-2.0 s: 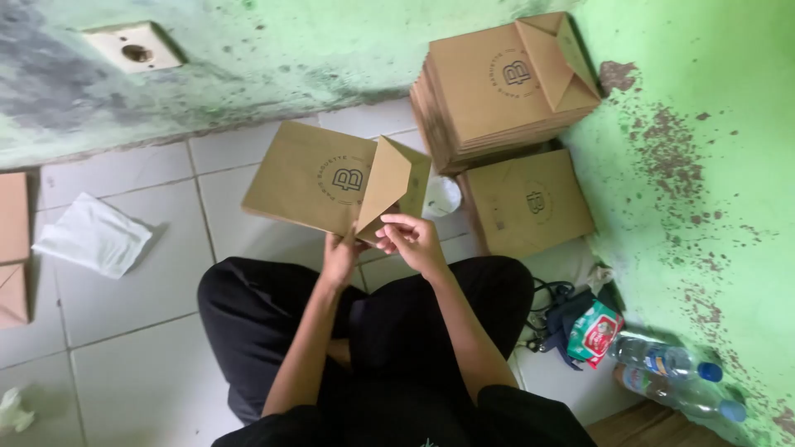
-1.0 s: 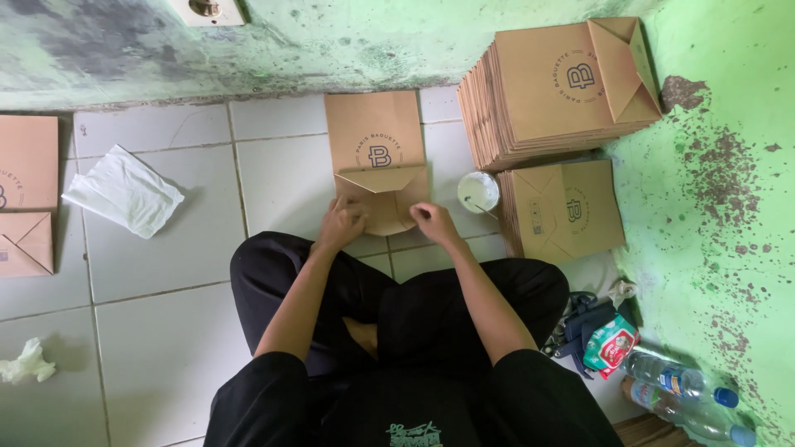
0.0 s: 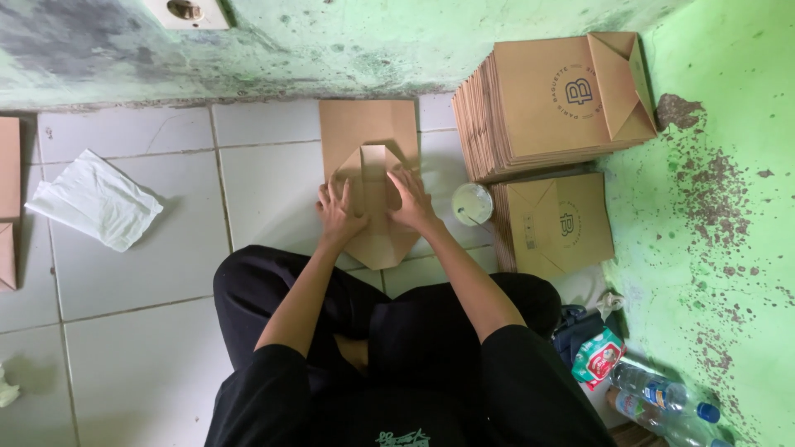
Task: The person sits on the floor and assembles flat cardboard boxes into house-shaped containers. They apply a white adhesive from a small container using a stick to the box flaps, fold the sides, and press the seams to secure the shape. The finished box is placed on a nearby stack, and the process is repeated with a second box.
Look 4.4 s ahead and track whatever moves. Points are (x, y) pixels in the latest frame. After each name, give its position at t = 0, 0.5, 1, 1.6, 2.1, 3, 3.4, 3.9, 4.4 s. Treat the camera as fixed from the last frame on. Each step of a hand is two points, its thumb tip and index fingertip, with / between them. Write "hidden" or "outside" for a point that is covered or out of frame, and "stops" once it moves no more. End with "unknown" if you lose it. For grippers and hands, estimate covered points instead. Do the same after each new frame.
brown paper bag: (370, 181) (375, 190) (379, 188) (379, 208) (385, 199) (398, 197) (386, 192) (393, 195) (400, 194)
thin glue applicator stick: (470, 217) (470, 217) (470, 217) (470, 217) (472, 215) (484, 210) (489, 204) (488, 203) (486, 193)
left hand: (370, 220)/(348, 181) (323, 233)/(349, 212) (326, 236)/(333, 203) (374, 256)/(380, 236) (345, 247)/(333, 209) (402, 263)/(407, 245) (395, 264)/(384, 248) (406, 274)/(393, 246) (403, 275)/(389, 249)
right hand: (387, 213)/(386, 171) (421, 224)/(416, 213) (431, 239)/(435, 215) (476, 217)/(479, 203) (477, 218)/(479, 216) (482, 205)/(488, 204) (494, 202)/(495, 197) (497, 201)/(499, 194) (495, 191)/(502, 186)

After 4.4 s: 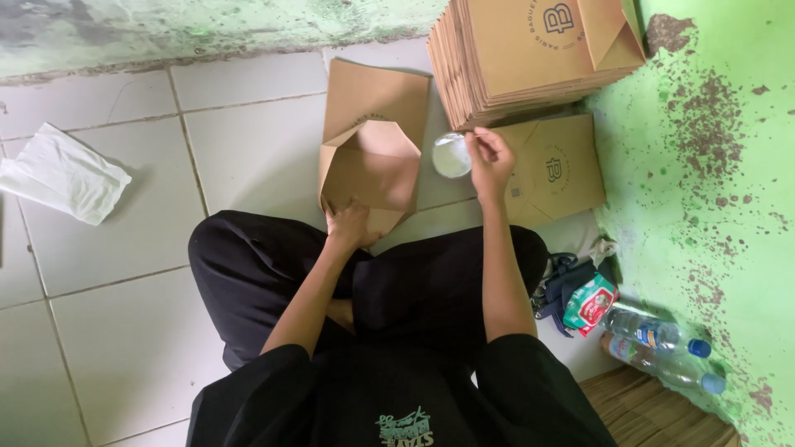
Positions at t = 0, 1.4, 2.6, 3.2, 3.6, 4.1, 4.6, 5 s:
thin glue applicator stick: (457, 138) (348, 154) (375, 166) (372, 185) (377, 172) (380, 167) (378, 174) (380, 166)
right hand: (466, 134)/(475, 129) (351, 148)/(349, 146) (378, 161)/(376, 156) (376, 178)/(373, 178) (381, 164)/(380, 161) (379, 157)/(379, 155) (378, 165)/(377, 165) (381, 156)/(378, 158)

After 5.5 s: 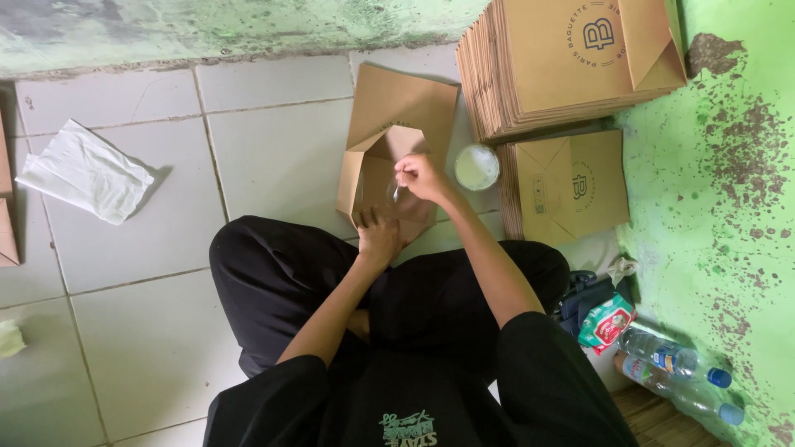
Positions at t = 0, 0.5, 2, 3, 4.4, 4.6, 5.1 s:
thin glue applicator stick: (396, 190) (393, 193) (486, 168) (448, 180) (437, 185) (426, 207) (430, 202)
left hand: (408, 242)/(392, 217) (408, 242)/(392, 218) (403, 242)/(419, 220) (440, 248)/(438, 216) (427, 242)/(445, 217) stops
right hand: (400, 177)/(395, 171) (394, 182)/(391, 178) (494, 166)/(492, 162) (463, 173)/(473, 159) (445, 181)/(443, 186) (428, 204)/(435, 209) (434, 198)/(439, 202)

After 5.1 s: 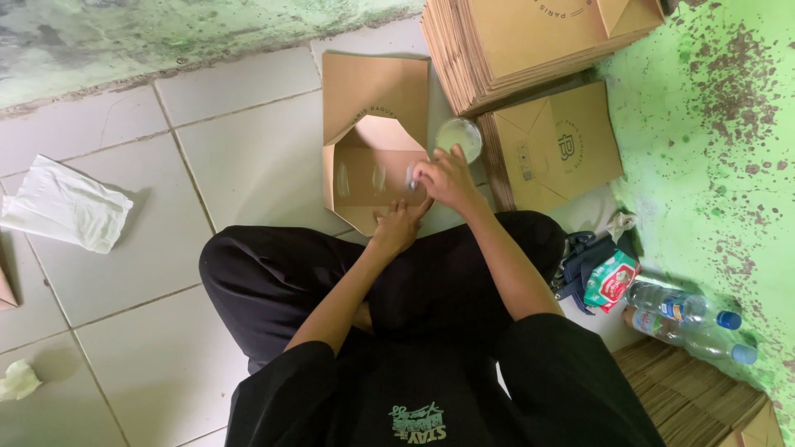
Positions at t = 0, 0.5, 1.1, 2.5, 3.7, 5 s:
thin glue applicator stick: (415, 180) (416, 163) (466, 121) (462, 154) (458, 154) (473, 137)
left hand: (419, 224)/(433, 196) (427, 221)/(432, 194) (422, 209)/(410, 202) (345, 185)/(350, 162) (359, 209)/(354, 190) (353, 205)/(345, 162)
right hand: (417, 176)/(422, 179) (419, 159)/(422, 166) (478, 120)/(486, 121) (409, 170)/(406, 166) (461, 168)/(469, 169) (477, 132)/(476, 127)

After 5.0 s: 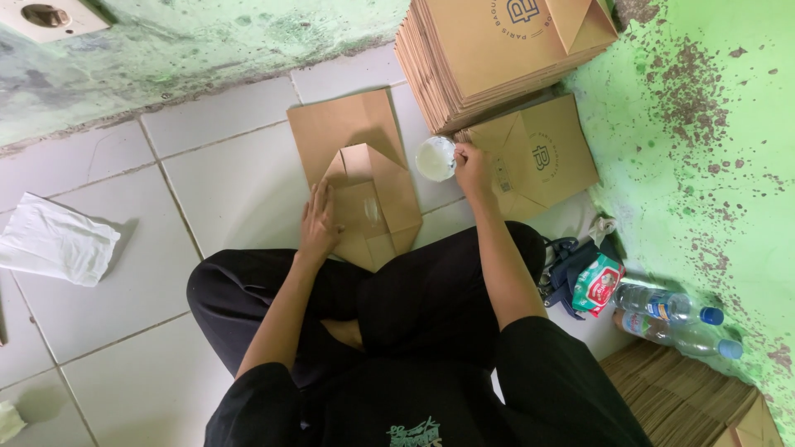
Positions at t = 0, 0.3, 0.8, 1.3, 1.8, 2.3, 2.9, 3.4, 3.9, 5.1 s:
thin glue applicator stick: (452, 159) (451, 149) (370, 154) (329, 182) (328, 179) (330, 177) (366, 148) (377, 155) (385, 159) (328, 174)
right hand: (455, 154)/(454, 149) (460, 147)/(464, 137) (382, 147)/(388, 134) (335, 175)/(334, 166) (338, 171)/(335, 165) (341, 172)/(336, 167) (379, 142)/(377, 136) (384, 144)/(387, 141) (392, 147)/(391, 146) (337, 166)/(333, 167)

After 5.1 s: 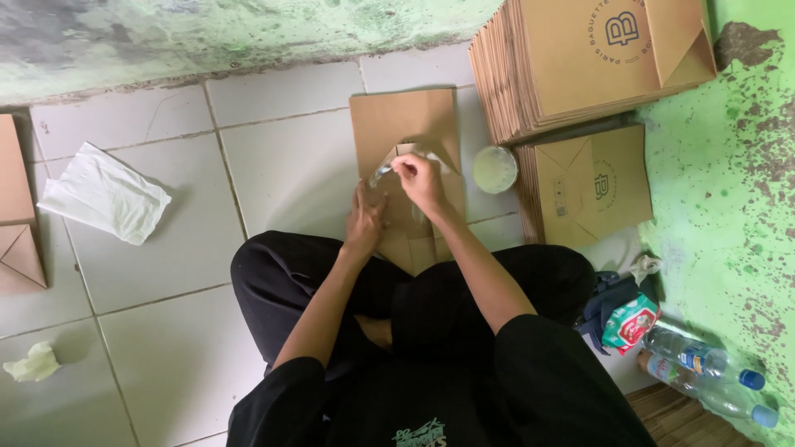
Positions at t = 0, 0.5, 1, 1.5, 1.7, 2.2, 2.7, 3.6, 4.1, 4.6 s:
brown paper bag: (407, 179) (406, 179) (407, 180) (406, 180) (405, 180) (411, 160) (413, 147) stops
thin glue applicator stick: (386, 169) (411, 146) (409, 152) (409, 153) (422, 153) (503, 145) (501, 172) (514, 177) (499, 192) (442, 230)
left hand: (386, 225)/(385, 197) (387, 225)/(385, 197) (386, 226)/(386, 197) (386, 226)/(385, 196) (389, 228)/(385, 196) (396, 207)/(378, 177) (390, 196)/(377, 171) (426, 241)/(429, 227) (417, 244)/(424, 220) (419, 247)/(426, 217)
right hand: (395, 162)/(392, 163) (421, 141)/(425, 140) (418, 147)/(419, 145) (421, 148)/(421, 144) (434, 146)/(435, 143) (514, 137)/(526, 133) (503, 166)/(505, 162) (517, 171)/(518, 167) (514, 186)/(517, 182) (443, 222)/(442, 223)

